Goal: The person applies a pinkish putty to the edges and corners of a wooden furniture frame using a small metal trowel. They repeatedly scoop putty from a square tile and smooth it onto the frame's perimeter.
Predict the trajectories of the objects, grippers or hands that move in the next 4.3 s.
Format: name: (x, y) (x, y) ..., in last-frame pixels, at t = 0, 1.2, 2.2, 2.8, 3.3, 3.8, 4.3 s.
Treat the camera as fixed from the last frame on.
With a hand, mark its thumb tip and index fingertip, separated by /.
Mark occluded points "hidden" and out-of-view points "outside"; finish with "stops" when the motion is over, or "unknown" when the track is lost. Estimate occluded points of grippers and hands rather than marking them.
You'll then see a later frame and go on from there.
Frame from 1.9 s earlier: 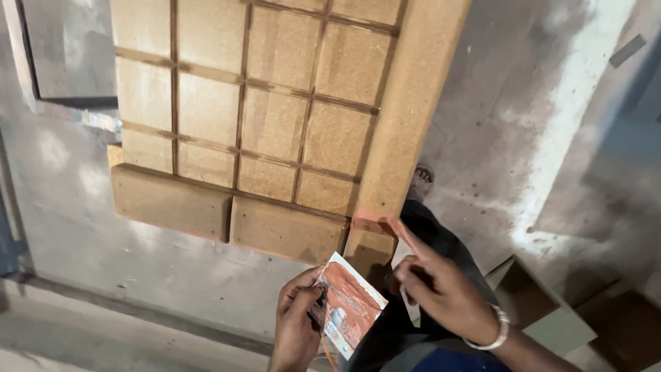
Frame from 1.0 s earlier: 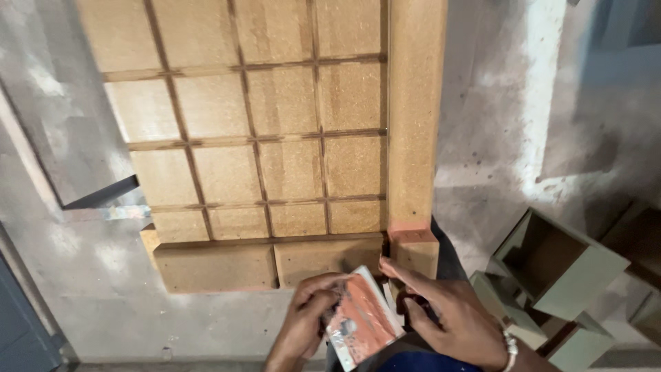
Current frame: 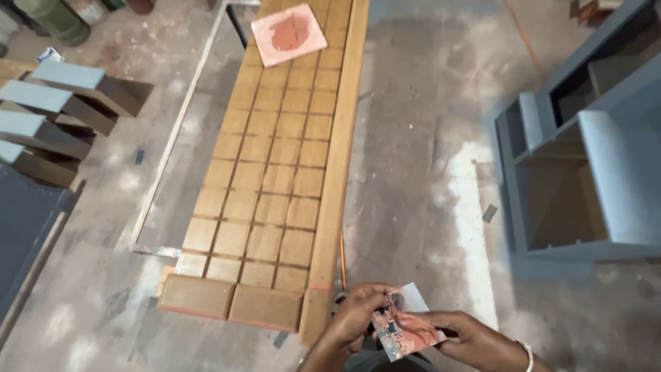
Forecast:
small putty-smeared metal scraper blade: (406, 330) (371, 28) (308, 3) (321, 11) (313, 25) (318, 66) (328, 148)
left hand: (386, 297)/(402, 298) (351, 29)/(355, 18) (322, 21)/(322, 18) (327, 24)/(326, 22) (335, 48)/(333, 46) (342, 88)/(339, 86) (349, 138)/(343, 140)
right hand: (426, 342)/(401, 318) (405, 31)/(391, 18) (314, 4)/(305, 5) (324, 6)/(317, 8) (317, 18)/(307, 20) unknown

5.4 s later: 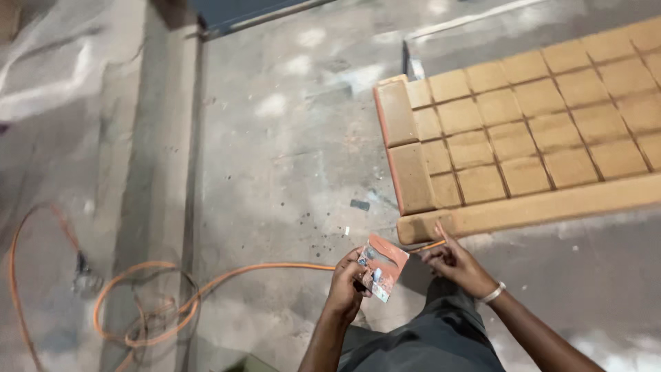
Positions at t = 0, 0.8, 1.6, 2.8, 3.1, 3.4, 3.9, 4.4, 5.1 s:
small putty-smeared metal scraper blade: (381, 267) (354, 252) (339, 248) (339, 254) (341, 285) (346, 298) (346, 270) (337, 271) (335, 268)
left hand: (363, 269)/(374, 252) (338, 243)/(357, 233) (326, 239)/(343, 231) (324, 244)/(343, 237) (331, 266)/(353, 261) (337, 272)/(354, 273) (330, 255)/(347, 253) (323, 256)/(342, 255) (321, 254)/(340, 252)
right hand: (433, 264)/(438, 223) (405, 284)/(416, 245) (422, 278)/(428, 236) (384, 277)/(388, 240) (369, 302)/(353, 249) (372, 328)/(351, 282) (401, 274)/(432, 237) (423, 272)/(441, 242) (392, 269)/(401, 244)

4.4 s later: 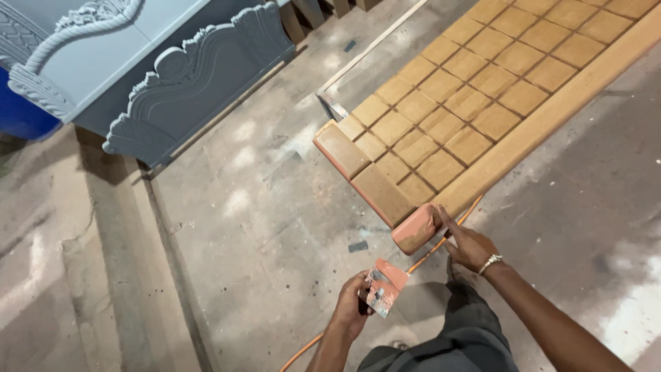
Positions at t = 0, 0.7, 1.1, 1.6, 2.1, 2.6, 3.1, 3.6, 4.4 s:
small putty-smeared metal scraper blade: (385, 287) (382, 287) (384, 288) (382, 288) (380, 291) (384, 288) (377, 290) stops
right hand: (447, 246)/(442, 213) (424, 265)/(416, 240) (427, 263)/(423, 226) (420, 272)/(413, 239) (425, 269)/(422, 243) (436, 277)/(423, 244) (409, 280)/(401, 261) (410, 280)/(400, 248) (439, 278)/(412, 249)

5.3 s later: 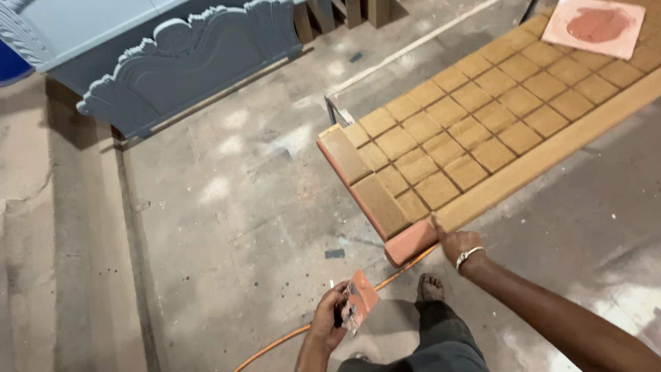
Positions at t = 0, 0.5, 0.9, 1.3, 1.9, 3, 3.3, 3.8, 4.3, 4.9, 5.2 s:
small putty-smeared metal scraper blade: (358, 302) (376, 311) (368, 304) (340, 307) (316, 314) (344, 336) (342, 342) (347, 327) (343, 293) (394, 216) (402, 182)
left hand: (343, 296)/(357, 281) (357, 301)/(369, 288) (356, 297)/(374, 283) (326, 298)/(343, 285) (301, 306)/(318, 293) (331, 319)/(352, 310) (331, 326)/(349, 319) (345, 300)/(364, 303) (354, 268)/(367, 277) (402, 197)/(413, 209) (414, 171)/(422, 187)
right hand: (442, 242)/(427, 221) (444, 248)/(431, 218) (436, 310)/(407, 281) (417, 264)/(414, 228) (382, 277)/(375, 242) (403, 304)/(380, 274) (443, 296)/(433, 263) (395, 348)/(392, 304) (379, 328)/(383, 289) (420, 229)/(447, 242) (431, 200)/(461, 204)

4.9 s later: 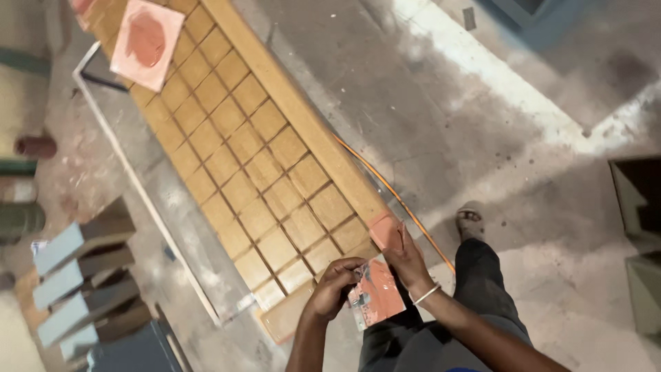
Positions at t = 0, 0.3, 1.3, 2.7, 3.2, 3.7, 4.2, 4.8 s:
small putty-smeared metal scraper blade: (376, 293) (337, 268) outside outside outside outside outside outside
left hand: (356, 279)/(370, 268) (328, 252)/(346, 246) outside outside outside outside outside outside
right hand: (387, 253)/(403, 225) (362, 240)/(371, 209) outside outside/(266, 371) (276, 364)/(261, 345) (285, 357)/(269, 338) (292, 364)/(275, 347) outside

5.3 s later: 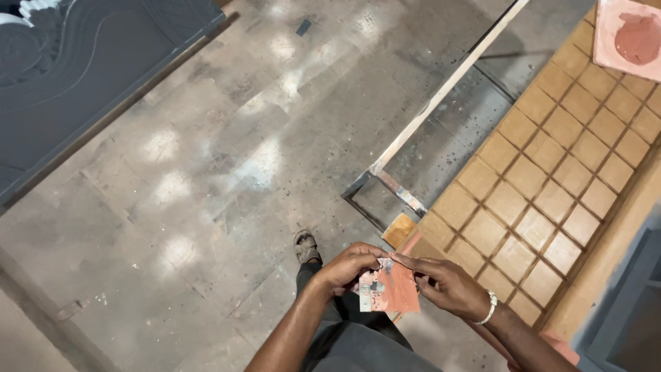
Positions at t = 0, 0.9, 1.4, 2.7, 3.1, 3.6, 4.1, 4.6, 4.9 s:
small putty-smeared metal scraper blade: (388, 286) (404, 251) (422, 220) (416, 241) (401, 246) (418, 249) (405, 248) (416, 234) (424, 229)
left hand: (377, 263)/(391, 263) (390, 230)/(407, 227) (403, 221)/(412, 208) (367, 255)/(370, 248) (365, 257)/(367, 248) (364, 256)/(364, 247) (363, 251)/(365, 242) (367, 250)/(370, 241) (368, 247)/(370, 239)
right hand: (419, 283)/(397, 255) (443, 266)/(424, 235) (456, 247)/(447, 208) (420, 239)/(408, 246) (411, 250)/(408, 250) (428, 241)/(410, 245) (413, 246)/(410, 249) (420, 234)/(414, 236) (435, 224)/(423, 229)

